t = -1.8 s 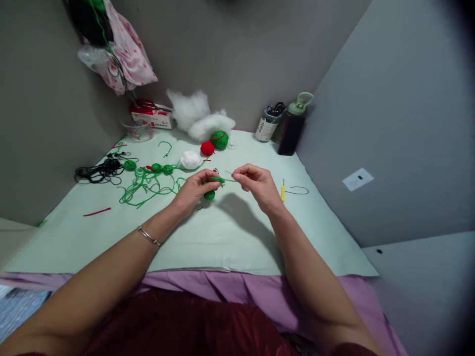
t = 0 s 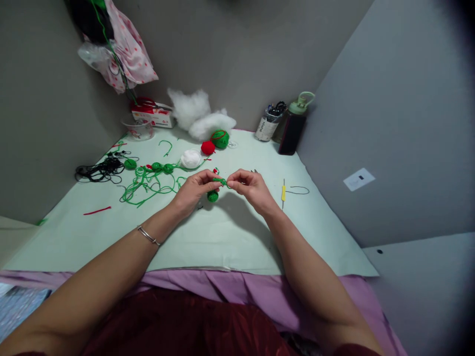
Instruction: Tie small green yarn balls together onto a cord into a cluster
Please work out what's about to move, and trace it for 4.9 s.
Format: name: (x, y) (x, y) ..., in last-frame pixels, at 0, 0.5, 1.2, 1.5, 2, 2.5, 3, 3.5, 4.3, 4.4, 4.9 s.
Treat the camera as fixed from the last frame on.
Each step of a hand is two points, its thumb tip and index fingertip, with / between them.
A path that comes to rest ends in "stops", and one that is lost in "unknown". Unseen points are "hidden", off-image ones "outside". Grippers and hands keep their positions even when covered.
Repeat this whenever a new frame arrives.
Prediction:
green yarn ball cluster with red and white trim: (215, 191) (214, 192) (214, 202) (217, 202) (215, 208) (211, 206) (212, 209) (213, 206) (209, 199) stops
orange thread snips: (255, 171) (255, 171) (255, 171) (255, 171) (255, 171) (255, 171) (255, 171) (248, 172) (240, 173) (230, 183) (229, 189)
left hand: (224, 183)/(221, 182) (225, 184)/(222, 183) (229, 190)/(222, 198) (231, 192)/(221, 201) (233, 197)/(225, 206) (229, 194)/(224, 200) (229, 195)/(226, 199) (228, 190)/(224, 191) (220, 178)/(216, 180) stops
right hand: (226, 183)/(229, 185) (225, 184)/(228, 185) (225, 184)/(225, 187) (228, 179)/(230, 182) (234, 169)/(238, 175) (233, 175)/(236, 180) (232, 176)/(231, 179) (252, 172)/(248, 172) (242, 173)/(239, 182) (232, 182)/(233, 191) (227, 187)/(228, 200)

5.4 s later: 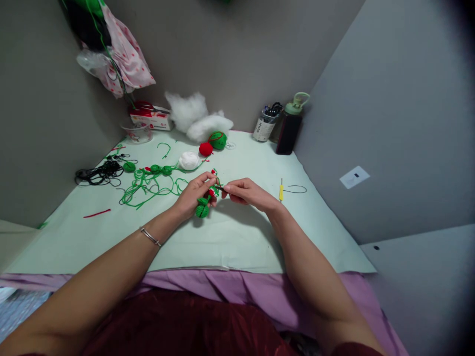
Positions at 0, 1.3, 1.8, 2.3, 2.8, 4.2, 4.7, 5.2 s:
green yarn ball cluster with red and white trim: (204, 205) (203, 213) (200, 216) (199, 215) (192, 220) (228, 190) (231, 195) (227, 217)
orange thread snips: (223, 189) (220, 188) (253, 175) (249, 175) (244, 174) stops
left hand: (220, 178)/(217, 183) (222, 181)/(218, 186) (220, 180)/(216, 185) (222, 184)/(218, 190) (211, 175)/(209, 179) (228, 200)/(232, 191) (230, 205)/(232, 207) (229, 205)/(226, 219)
right hand: (224, 186)/(224, 200) (222, 185)/(224, 198) (253, 171)/(253, 168) (227, 183)/(228, 190) (209, 204)/(201, 205) (241, 166)/(244, 173) (242, 166)/(245, 172) (229, 180)/(230, 190)

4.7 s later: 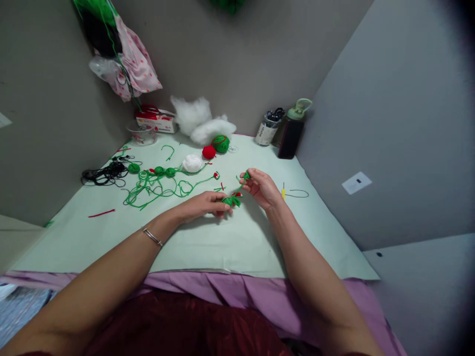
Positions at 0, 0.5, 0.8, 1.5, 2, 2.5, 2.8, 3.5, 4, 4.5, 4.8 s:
green yarn ball cluster with red and white trim: (233, 198) (229, 219) stops
small green yarn ball with tail: (171, 172) (171, 172) (171, 172) (171, 172) (171, 171) (175, 160) (208, 164) (237, 169) (240, 171) (216, 190) (216, 199)
left hand: (233, 208)/(234, 210) (232, 208)/(228, 222) (232, 205)/(226, 220) (226, 192)/(222, 199) (178, 175)/(173, 171) (179, 156)/(171, 155) (211, 162)/(206, 156) (232, 186)/(232, 183) (212, 164)/(213, 176) (223, 176)/(228, 177) (223, 180)/(229, 179)
right hand: (245, 169)/(247, 175) (232, 183)/(232, 193) (250, 180)/(245, 181) (247, 189)/(243, 192) (241, 182)/(235, 182) (243, 169)/(243, 172) (237, 173)/(239, 177) (241, 172)/(242, 173) (242, 171)/(244, 172) (239, 172)/(240, 174) (237, 173)/(237, 175)

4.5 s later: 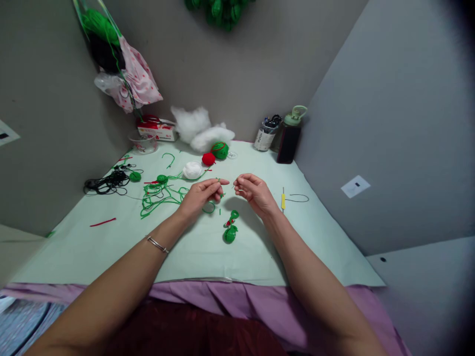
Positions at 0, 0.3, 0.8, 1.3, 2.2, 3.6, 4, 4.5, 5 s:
small green yarn ball with tail: (216, 197) (215, 206) (220, 204) (221, 205) hidden hidden hidden hidden (219, 205)
left hand: (222, 183)/(227, 184) (223, 186)/(228, 186) (222, 192)/(230, 182) (223, 194)/(230, 180) (223, 196)/(231, 185) (221, 197)/(229, 182) (224, 197)/(229, 182) (222, 197)/(231, 188) (221, 193)/(228, 192)
right hand: (238, 179)/(239, 180) (236, 180)/(236, 181) (226, 187)/(225, 188) (227, 184)/(230, 192) (228, 184)/(230, 190) (226, 187)/(230, 194) (226, 187)/(230, 194) (225, 189)/(228, 194) (225, 191)/(226, 194)

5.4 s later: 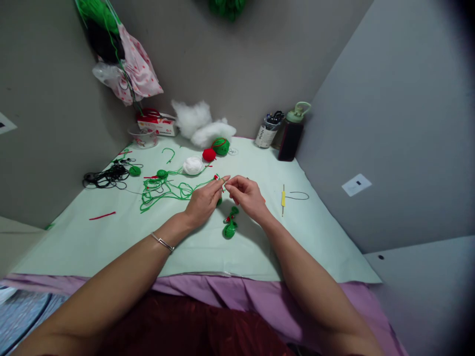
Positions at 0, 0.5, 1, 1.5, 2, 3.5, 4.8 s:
left hand: (220, 189)/(231, 178) (220, 190)/(230, 178) (220, 190)/(230, 179) (221, 190)/(230, 178) (220, 191)/(230, 182) (219, 189)/(226, 185) (216, 181)/(212, 182)

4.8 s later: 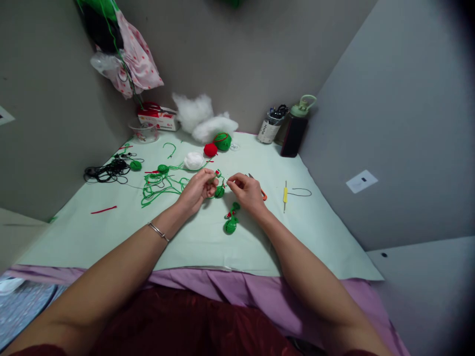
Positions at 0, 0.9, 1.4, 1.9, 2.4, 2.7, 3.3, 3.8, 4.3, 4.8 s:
green yarn ball cluster with red and white trim: (231, 222) (231, 222) (231, 222) (229, 191) (226, 184) stops
small green yarn ball with tail: (219, 192) (225, 200) (243, 193) (250, 194) (248, 193) (243, 193) stops
left hand: (217, 176)/(214, 177) (232, 195)/(229, 195) (239, 210)/(232, 211) (229, 181)/(231, 182) (225, 179)/(228, 175) (226, 181)/(229, 177) (226, 181)/(228, 178) (226, 182)/(228, 178) (224, 182)/(227, 179) (222, 177)/(226, 175)
right hand: (228, 182)/(228, 186) (245, 165)/(248, 169) (258, 159)/(258, 159) (250, 162)/(251, 170) (239, 171)/(240, 171) (232, 175)/(236, 177) (229, 178)/(233, 179) (229, 179)/(232, 180) (227, 181)/(230, 183) (233, 173)/(230, 182)

